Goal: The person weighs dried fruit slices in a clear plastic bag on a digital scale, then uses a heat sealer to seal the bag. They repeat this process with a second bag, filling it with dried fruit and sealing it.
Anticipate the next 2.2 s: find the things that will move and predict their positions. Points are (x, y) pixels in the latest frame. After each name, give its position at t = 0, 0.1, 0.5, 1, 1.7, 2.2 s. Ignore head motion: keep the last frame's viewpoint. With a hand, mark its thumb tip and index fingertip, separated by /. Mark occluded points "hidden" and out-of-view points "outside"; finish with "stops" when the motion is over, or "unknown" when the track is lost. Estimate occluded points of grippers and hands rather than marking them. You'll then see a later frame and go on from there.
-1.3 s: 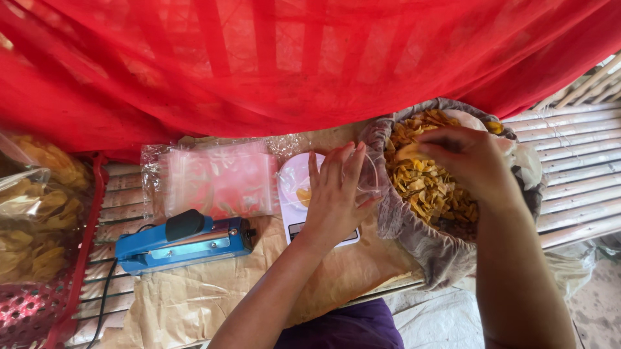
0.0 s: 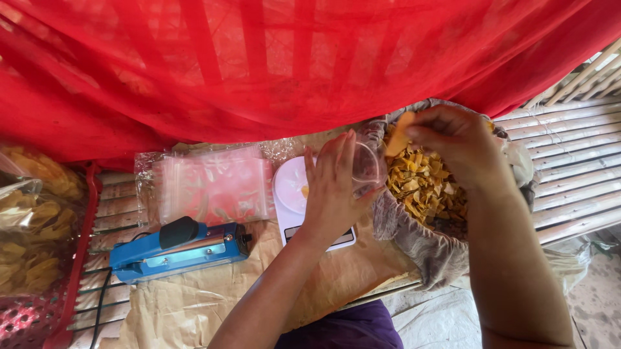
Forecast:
clear plastic bag: (357, 170) (360, 167) (326, 163) (331, 167) (326, 164) (324, 164)
dried fruit slice: (399, 135) (378, 147) hidden hidden hidden hidden
crumpled white plastic: (510, 153) (510, 153) (490, 147) (493, 153) (466, 122) (470, 125)
left hand: (381, 191)/(349, 132) (384, 191)/(347, 131) (356, 184)/(302, 128) (358, 186)/(307, 133) (351, 186)/(302, 136) (347, 185)/(300, 133)
right hand: (413, 132)/(412, 124) (392, 142)/(390, 133) (449, 154)/(452, 155) (434, 168)/(438, 156) (482, 121)/(485, 108) (518, 115)/(517, 105)

